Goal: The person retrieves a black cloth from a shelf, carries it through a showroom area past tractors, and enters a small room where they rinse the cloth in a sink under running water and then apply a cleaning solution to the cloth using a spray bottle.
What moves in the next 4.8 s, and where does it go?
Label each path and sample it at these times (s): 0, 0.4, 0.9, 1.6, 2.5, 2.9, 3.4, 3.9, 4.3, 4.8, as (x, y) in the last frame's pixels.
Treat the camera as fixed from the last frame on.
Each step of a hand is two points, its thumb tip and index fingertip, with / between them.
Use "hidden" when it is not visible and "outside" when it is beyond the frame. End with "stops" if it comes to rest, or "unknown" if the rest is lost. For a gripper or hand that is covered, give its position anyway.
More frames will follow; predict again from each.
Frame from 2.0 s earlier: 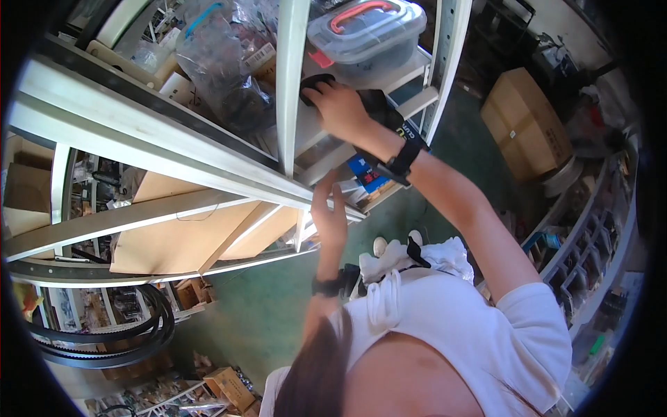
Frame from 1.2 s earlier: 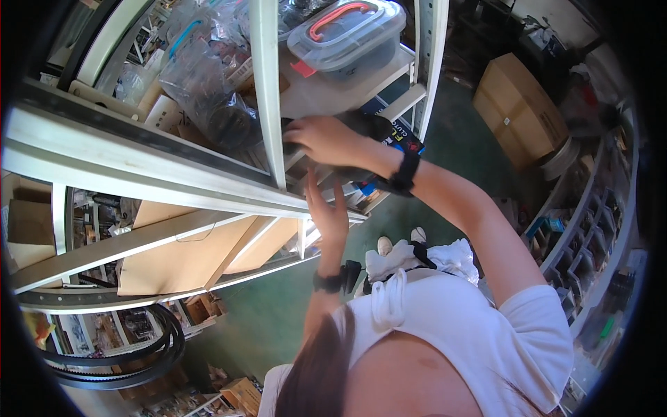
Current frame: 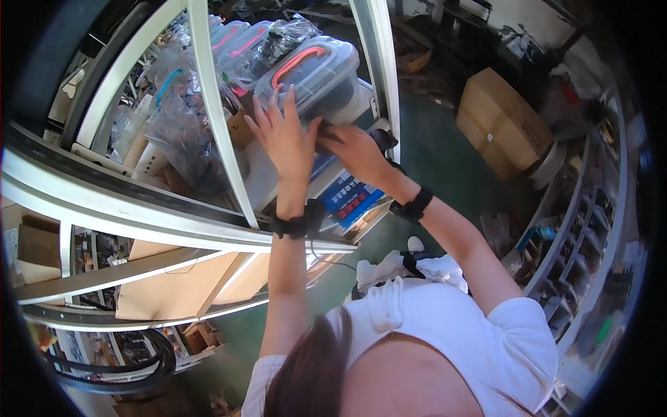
black cloth: (371, 138) (333, 132) (352, 101) (355, 103) (282, 138) (307, 159) (308, 177) (362, 146) (457, 144) (492, 119)
left hand: (314, 116)/(287, 86) (306, 103)/(294, 79) (283, 86)/(287, 62) (288, 81)/(292, 57) (330, 150)/(312, 117) (320, 213)/(302, 195) (340, 229)/(331, 211) (366, 220)/(363, 203) (428, 210)/(429, 197) (478, 138)/(471, 109)
right hand: (335, 150)/(321, 144) (342, 146)/(326, 137) (356, 116)/(344, 103) (359, 109)/(350, 101) (282, 159)/(277, 147) (268, 184)/(262, 175) (323, 195)/(306, 183) (377, 166)/(369, 152) (469, 128)/(462, 124) (504, 117)/(500, 108)

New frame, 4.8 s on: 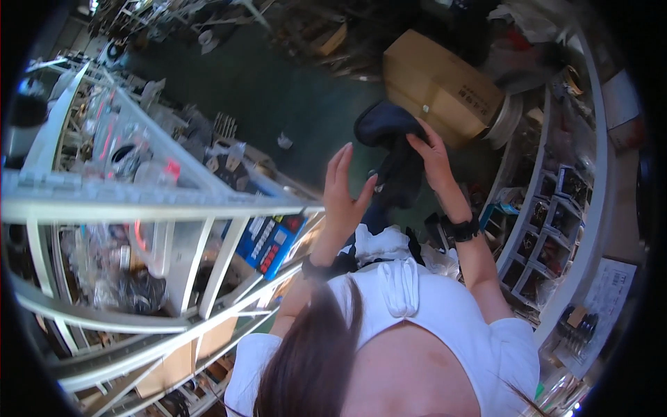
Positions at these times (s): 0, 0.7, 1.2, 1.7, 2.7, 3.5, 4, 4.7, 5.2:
black cloth: (392, 141) (285, 70) (223, 77) (206, 96) (186, 132) (207, 138) (200, 145) (187, 157) (207, 218)
clear lidded box with coral handle and pink latches: (148, 238) (148, 238) (148, 238) (148, 238) (154, 214) (180, 249) (162, 223) (159, 245) (146, 262)
left hand: (371, 180)/(353, 148) (294, 84)/(277, 76) (228, 108)/(208, 120) (171, 168)/(154, 207) (193, 175)/(176, 182) (215, 215)/(224, 232) (202, 194)/(206, 207) (194, 240)/(196, 246) (171, 256)/(174, 259)
right hand: (408, 135)/(406, 118) (297, 78)/(284, 72) (233, 74)/(220, 74) (209, 91)/(199, 94) (188, 126)/(180, 133) (209, 133)/(202, 144) unknown

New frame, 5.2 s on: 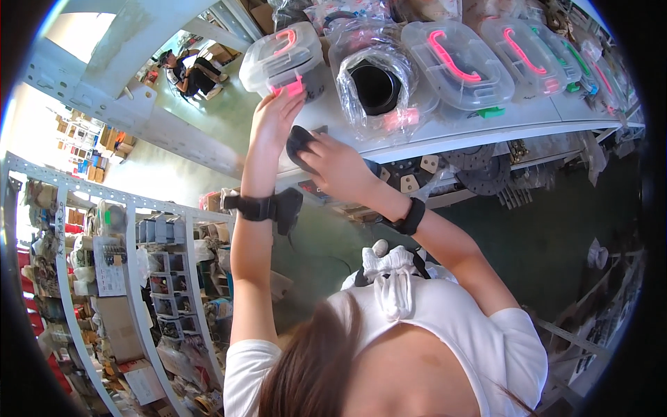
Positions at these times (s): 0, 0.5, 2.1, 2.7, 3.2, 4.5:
black cloth: (302, 146) (323, 150) (337, 124) (361, 155) (371, 160) (395, 144)
open clear tub of plastic-wrapped black rings: (381, 87) (381, 87) (381, 87) (381, 87) (381, 87) (354, 58)
left hand: (285, 91)/(293, 88) (303, 111)/(294, 97) (355, 197)/(354, 191) (341, 202)/(342, 188) (368, 154)/(329, 105) (327, 85)/(298, 65)
right hand: (315, 176)/(304, 154) (329, 180)/(320, 158) (339, 152)/(334, 132) (371, 181)/(360, 160) (382, 179)/(371, 166) (351, 160)/(347, 147)

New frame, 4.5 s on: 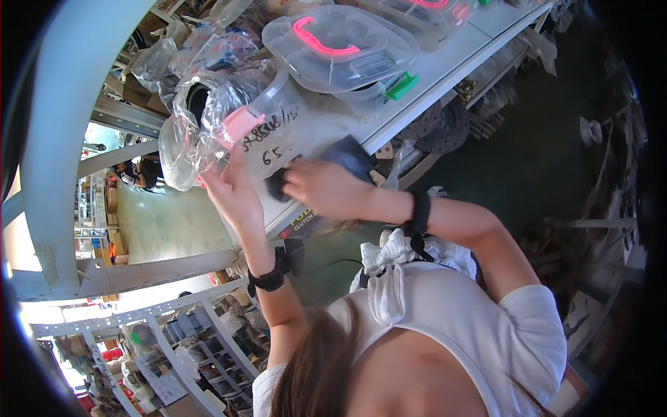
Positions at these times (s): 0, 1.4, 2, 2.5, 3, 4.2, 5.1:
black cloth: (336, 161) (315, 181) (331, 161) (331, 181) (400, 138) (449, 149) (445, 121)
open clear tub of plastic-wrapped black rings: (240, 117) (250, 119) (255, 117) (257, 129) (265, 145) (273, 134) (273, 134)
left hand: (237, 148)/(205, 142) (249, 136)/(202, 139) (251, 132)/(197, 137) (264, 166)/(209, 170) (273, 182)/(255, 174) (434, 177)/(431, 144) (411, 136)/(390, 128)
right hand: (302, 198)/(292, 188) (277, 221)/(271, 211) (285, 189)/(284, 187) (329, 213)/(317, 204) (404, 160)/(399, 138) (461, 162)/(462, 137) (447, 118)/(442, 98)

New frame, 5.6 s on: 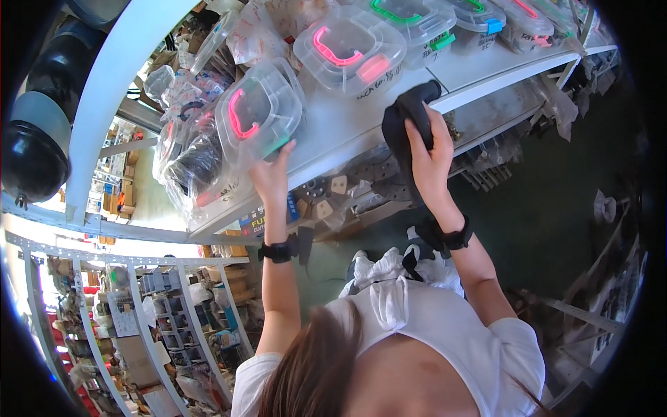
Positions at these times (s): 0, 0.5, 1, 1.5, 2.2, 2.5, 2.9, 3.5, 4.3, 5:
black cloth: (406, 125) (351, 115) (326, 167) (357, 143) (386, 136) (333, 144) (299, 202) (353, 121) (312, 166) (284, 175)
left hand: (293, 142)/(260, 132) (281, 129)/(259, 115) (281, 132)/(260, 119) (285, 128)/(264, 113) (293, 138)/(271, 120) (285, 129)/(263, 115) (280, 128)/(252, 113) (281, 126)/(245, 110) (281, 217)/(277, 201) (314, 226)/(300, 203)
right hand: (411, 125)/(418, 106) (334, 138)/(331, 126) (287, 195)/(277, 177) (309, 161)/(312, 142) (392, 140)/(390, 123) (327, 177)/(317, 164) (283, 174)/(288, 159) (357, 136)/(355, 117) (326, 187)/(315, 172) (289, 205)/(277, 188)

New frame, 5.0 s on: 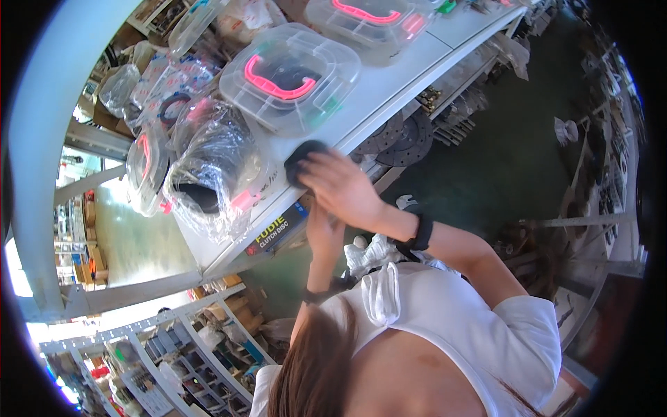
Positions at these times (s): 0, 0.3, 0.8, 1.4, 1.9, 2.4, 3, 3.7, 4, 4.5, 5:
black cloth: (307, 162) (312, 159) (436, 67) (417, 118) (357, 208) (358, 211) (365, 220) (375, 193) (406, 115) (328, 158) (358, 152)
open clear tub of plastic-wrapped black rings: (216, 171) (216, 171) (216, 171) (216, 171) (216, 171) (216, 171) (216, 171) (216, 171) (216, 171) (220, 170) (200, 161)
left hand: (343, 213)/(324, 192) (342, 194)/(328, 182) (441, 111)/(432, 101) (407, 158)/(403, 146) (360, 260)/(343, 238) (338, 252)/(329, 239) (323, 224)/(320, 213) (292, 241)/(268, 225) (302, 236)/(276, 220) (264, 189)/(225, 190) (219, 197)/(190, 197)
right hand: (321, 195)/(306, 177) (331, 185)/(312, 173) (441, 77)/(435, 61) (432, 120)/(428, 96) (376, 214)/(373, 171) (387, 217)/(382, 171) (423, 196)/(424, 174) (382, 177)/(390, 161) (397, 101)/(408, 91) (320, 149)/(326, 138) (302, 144)/(303, 139)

